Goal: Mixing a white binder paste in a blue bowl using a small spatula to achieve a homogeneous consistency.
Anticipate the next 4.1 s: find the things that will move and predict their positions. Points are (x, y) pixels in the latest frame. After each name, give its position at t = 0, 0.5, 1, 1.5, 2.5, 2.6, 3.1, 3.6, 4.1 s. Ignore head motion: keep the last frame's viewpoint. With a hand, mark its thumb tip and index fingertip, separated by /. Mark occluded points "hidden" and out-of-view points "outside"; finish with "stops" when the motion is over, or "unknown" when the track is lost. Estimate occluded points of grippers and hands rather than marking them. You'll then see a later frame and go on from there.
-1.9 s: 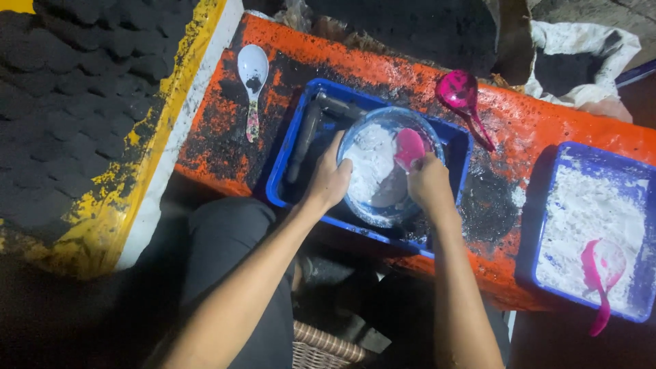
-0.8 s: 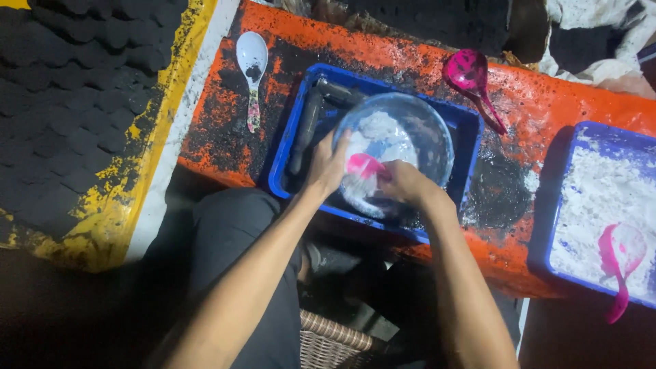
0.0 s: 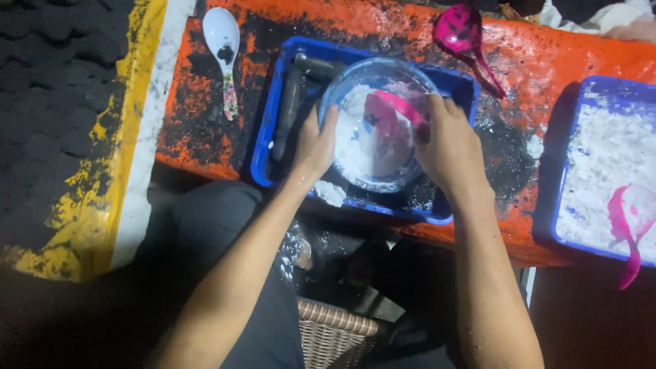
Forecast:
round blue bowl: (381, 124) (384, 125) (382, 123) (380, 122) (390, 97) (391, 84) (396, 83) (388, 70) (391, 101)
pink plastic spoon: (415, 117) (410, 125) (410, 125) (410, 125) (444, 79) (493, 73) (547, 67) (505, 75) (397, 148)
lump of white paste: (329, 193) (324, 183) (324, 181) (389, 124) hidden hidden hidden hidden hidden
left hand: (337, 103)/(331, 100) (336, 103)/(328, 99) (334, 99)/(326, 99) (338, 98)/(327, 95) (330, 89)/(333, 87) (328, 91)/(326, 92) (336, 96)/(331, 95) (318, 87)/(315, 80) (341, 100)/(332, 105)
right hand: (419, 134)/(420, 109) (338, 219)/(324, 190) (340, 206)/(332, 193) (402, 141)/(398, 109) (444, 92)/(444, 70) (492, 82)/(498, 64) (537, 80)/(560, 74) (498, 88)/(507, 80) (403, 161)/(390, 144)

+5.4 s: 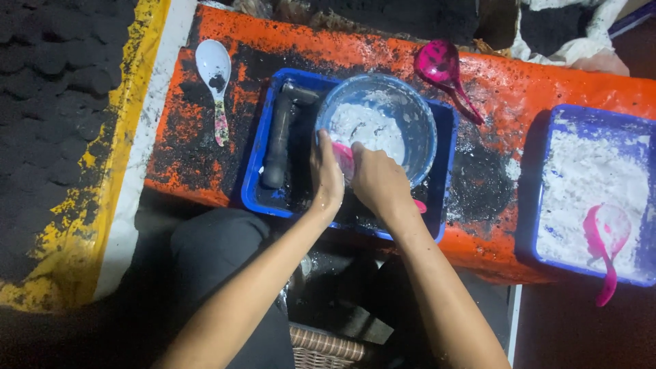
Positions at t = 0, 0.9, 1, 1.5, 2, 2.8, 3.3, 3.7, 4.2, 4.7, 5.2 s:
round blue bowl: (376, 133) (374, 152) (374, 149) (379, 152) (379, 152) (385, 160) (385, 161) (382, 158) (385, 156) stops
pink plastic spoon: (357, 171) (393, 136) (392, 131) (394, 132) (384, 149) (420, 169) (411, 201) (414, 153) (401, 160) (399, 166) (404, 162)
left hand: (326, 133)/(322, 128) (340, 133)/(329, 120) (338, 133)/(329, 119) (347, 129)/(336, 115) (342, 130)/(334, 119) (351, 146)/(342, 119) (347, 149)/(338, 124) (349, 147)/(339, 123) (346, 146)/(335, 123) (345, 140)/(333, 122) (348, 136)/(336, 121)
right hand: (358, 172)/(355, 160) (405, 139)/(396, 132) (399, 136)/(392, 126) (394, 137)/(388, 136) (391, 155)/(382, 152) (421, 174)/(417, 156) (414, 206)/(408, 196) (418, 158)/(414, 155) (403, 169)/(403, 164) (401, 176)/(400, 170) (404, 174)/(400, 173)

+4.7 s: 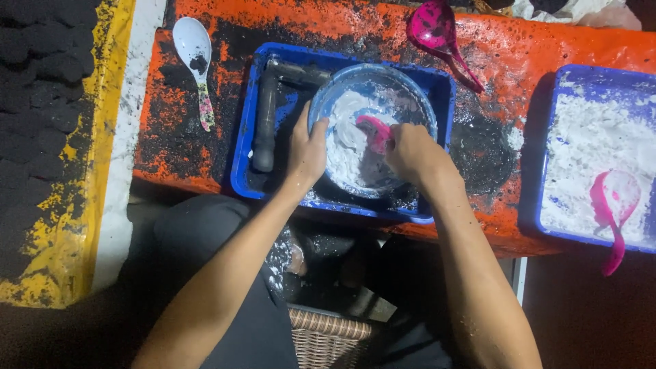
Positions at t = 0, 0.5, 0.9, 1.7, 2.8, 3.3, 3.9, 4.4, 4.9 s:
round blue bowl: (372, 130) (375, 127) (375, 125) (380, 128) (385, 128) (385, 126) (386, 126) (381, 121) (375, 122)
pink plastic spoon: (390, 138) (394, 134) (394, 133) (411, 105) (405, 103) (399, 104) (393, 102) (434, 120) (432, 116)
left hand: (329, 113)/(317, 95) (332, 109)/(320, 94) (329, 110)/(323, 95) (342, 122)/(336, 94) (346, 127)/(343, 95) (346, 126)/(341, 94) (343, 112)/(343, 91) (341, 101)/(339, 85) (341, 112)/(328, 89)
right hand: (392, 149)/(392, 144) (395, 147)/(391, 146) (399, 147)/(392, 145) (408, 112)/(402, 99) (399, 117)/(390, 112) (391, 117)/(388, 118) (394, 116)/(387, 112) (435, 134)/(422, 107) (419, 113)/(413, 103)

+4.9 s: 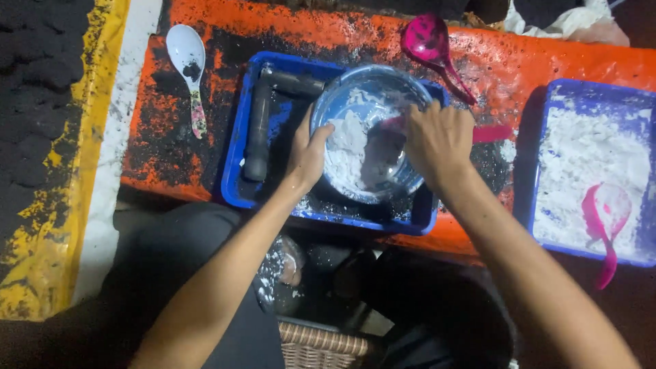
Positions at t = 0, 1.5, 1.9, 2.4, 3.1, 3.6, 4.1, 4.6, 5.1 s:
round blue bowl: (373, 133) (370, 103) (374, 112) (374, 132) (379, 133) (374, 126) (381, 132) stops
pink plastic spoon: (430, 128) (428, 91) (434, 103) (440, 118) (412, 156) (405, 173) (430, 132) (421, 143) (416, 148)
left hand: (339, 122)/(327, 99) (314, 125)/(324, 117) (315, 123)/(323, 118) (330, 112)/(325, 95) (335, 112)/(331, 96) (329, 109)/(322, 98) (338, 117)/(330, 98) (335, 125)/(329, 101) (337, 131)/(328, 104)
right hand: (418, 125)/(412, 115) (399, 90)/(422, 74) (449, 98)/(435, 87) (448, 133)/(435, 101) (412, 166)/(407, 141) (408, 177)/(399, 163) (433, 137)/(422, 118) (430, 146)/(428, 154) (418, 158)/(421, 166)

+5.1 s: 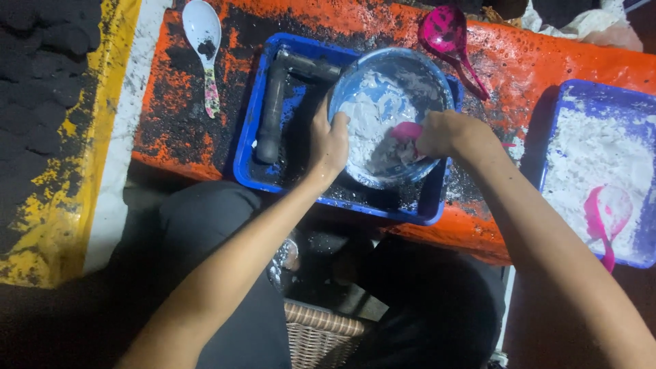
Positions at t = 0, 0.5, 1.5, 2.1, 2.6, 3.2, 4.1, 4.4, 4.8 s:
pink plastic spoon: (423, 136) (421, 149) (400, 169) (402, 171) (407, 153) (409, 125) (432, 119) stops
left hand: (349, 114)/(341, 87) (352, 116)/(347, 85) (353, 116)/(351, 90) (351, 105)/(340, 85) (357, 100)/(347, 85) (346, 103)/(336, 93) (344, 99)/(337, 89) (346, 94)/(340, 84) (346, 93)/(339, 84)
right hand: (426, 146)/(428, 154) (428, 151)/(427, 165) (397, 172)/(395, 185) (412, 175)/(409, 172) (423, 154)/(414, 153) (408, 134)/(408, 136) (423, 123)/(428, 120) (421, 125)/(425, 127) (413, 124)/(425, 128)

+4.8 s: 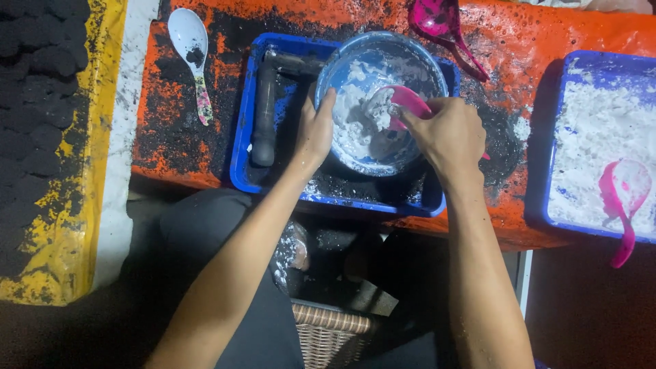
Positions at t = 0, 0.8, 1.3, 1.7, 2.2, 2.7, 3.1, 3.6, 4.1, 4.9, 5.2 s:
pink plastic spoon: (424, 110) (431, 113) (424, 119) (426, 112) (424, 116) (421, 120) (419, 123) (421, 127) (418, 126) (417, 112) (416, 91)
right hand: (406, 114)/(419, 117) (415, 114)/(424, 105) (406, 110)/(415, 114) (415, 107)/(415, 94) (409, 111)/(415, 109) (397, 116)/(409, 108) (394, 125)/(410, 108) (386, 121)/(406, 115) (397, 115)/(413, 125) (416, 121)/(415, 103) (400, 107)/(410, 72)

